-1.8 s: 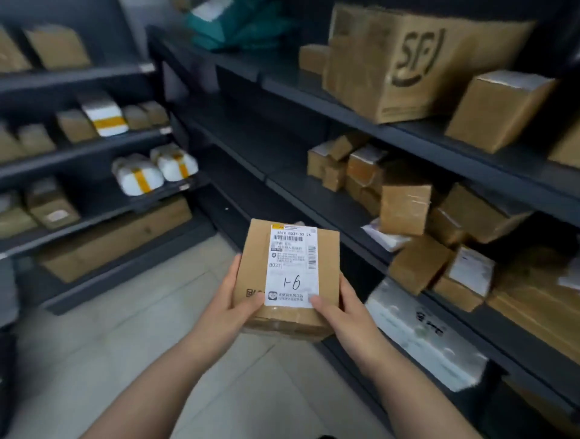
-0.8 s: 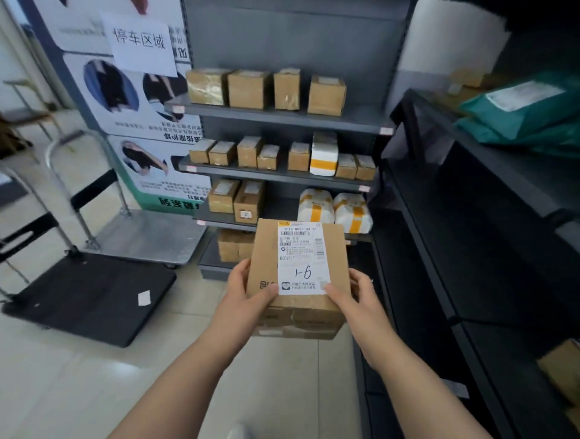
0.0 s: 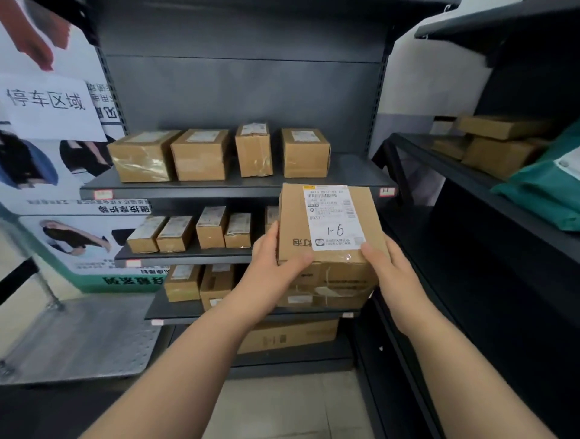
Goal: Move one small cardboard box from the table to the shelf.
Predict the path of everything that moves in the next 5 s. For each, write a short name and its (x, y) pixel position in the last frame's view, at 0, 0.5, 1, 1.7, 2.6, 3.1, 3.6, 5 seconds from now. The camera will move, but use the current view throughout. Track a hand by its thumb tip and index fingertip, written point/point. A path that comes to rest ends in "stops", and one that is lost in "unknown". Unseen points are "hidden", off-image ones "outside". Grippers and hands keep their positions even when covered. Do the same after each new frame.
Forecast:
large taped cardboard box marked 1-6: (328, 243) (372, 162) (369, 147) (361, 136) (354, 131) hidden hidden hidden
left hand: (313, 249)/(291, 213) (369, 164)/(347, 139) (367, 151)/(347, 119) (369, 140)/(364, 129) (410, 144)/(417, 126) (538, 271)/outside unknown
right hand: (363, 241)/(365, 223) (399, 152)/(403, 148) (399, 132)/(405, 133) (368, 143)/(376, 123) (414, 150)/(426, 132) (537, 274)/(579, 264) unknown

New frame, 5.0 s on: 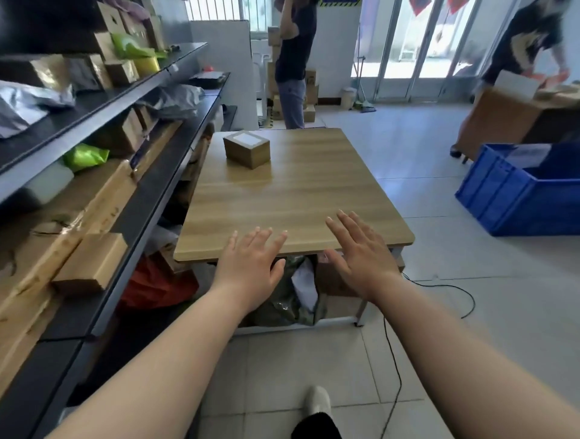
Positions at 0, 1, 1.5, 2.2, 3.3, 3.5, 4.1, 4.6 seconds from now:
small cardboard box marked 1-8: (247, 149) (247, 149) (247, 149) (247, 148) (262, 180) (263, 183) (259, 193) (235, 181)
left hand: (283, 255)/(284, 222) (262, 164)/(260, 153) (251, 145)/(249, 137) (250, 156)/(250, 146) (250, 155)/(249, 149) (252, 162)/(244, 152) (258, 186)/(241, 183) (247, 176)/(215, 169)
right hand: (328, 244)/(328, 213) (284, 156)/(286, 149) (275, 155)/(277, 146) (265, 145)/(266, 136) (264, 158)/(270, 155) (268, 163)/(275, 162) (267, 183)/(271, 182) (252, 170)/(248, 163)

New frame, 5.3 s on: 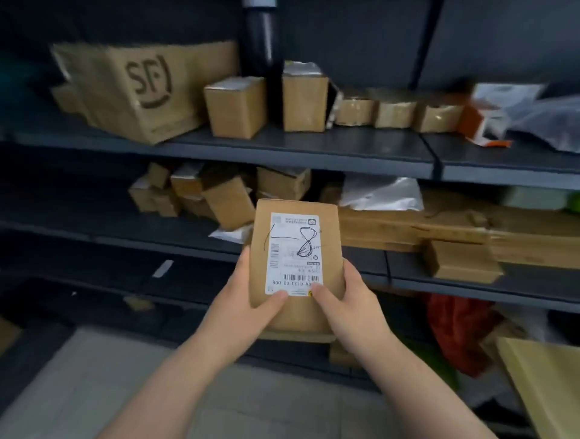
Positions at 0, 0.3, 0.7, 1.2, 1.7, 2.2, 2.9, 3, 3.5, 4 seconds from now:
small cardboard box marked 1-8: (296, 267) (119, 258) outside outside outside outside outside outside outside outside
left hand: (288, 291)/(271, 237) (121, 286)/(68, 246) outside outside outside outside outside outside outside outside
right hand: (314, 280)/(327, 252) (152, 268)/(165, 233) (28, 264)/(29, 241) outside outside outside outside outside outside outside

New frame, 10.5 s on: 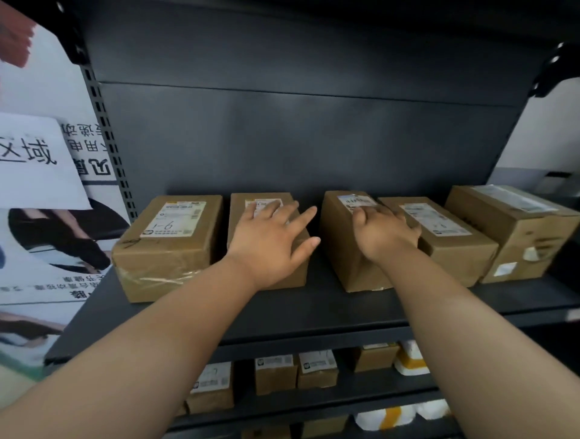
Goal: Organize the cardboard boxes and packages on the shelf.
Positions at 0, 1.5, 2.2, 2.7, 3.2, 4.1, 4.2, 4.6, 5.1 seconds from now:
large taped cardboard box marked 1-6: (512, 231) (512, 231) (480, 228) (465, 224) (464, 218) stops
low cardboard box marked 1-6: (442, 237) (410, 236) (410, 232) (411, 233) (417, 237) stops
left hand: (316, 236)/(315, 200) (389, 233)/(388, 200) (450, 237)/(458, 218) (454, 238)/(463, 217) (497, 252)/(484, 219) outside/(274, 435) outside/(267, 435) outside/(222, 416) (181, 409)/(181, 368)
right hand: (362, 208)/(365, 211) (417, 204)/(419, 187) (501, 212)/(502, 196) (494, 208)/(498, 194) (484, 243)/(482, 207) outside/(301, 417) outside/(288, 417) outside/(253, 402) (205, 415)/(210, 370)

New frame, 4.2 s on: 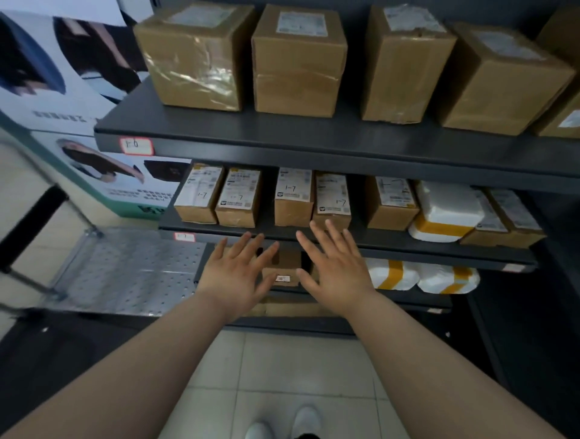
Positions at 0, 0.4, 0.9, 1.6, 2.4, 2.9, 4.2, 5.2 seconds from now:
small slim cardboard box marked 1-7: (239, 196) (239, 196) (239, 196) (251, 191) stops
short small cardboard box marked 1-7: (332, 199) (332, 199) (332, 199) (332, 199) (332, 199) (328, 195) (342, 198) (344, 198)
left hand: (276, 271)/(278, 234) (246, 250)/(243, 217) (211, 212)/(213, 184) (205, 198)/(208, 176) (250, 209)/(256, 182) (282, 211)/(289, 184) (374, 233)/(380, 202) (390, 212)/(397, 187)
right hand: (295, 265)/(298, 225) (271, 247)/(269, 211) (229, 216)/(236, 188) (241, 209)/(232, 183) (288, 216)/(299, 187) (308, 215)/(323, 184) (409, 229)/(414, 203) (429, 233)/(438, 196)

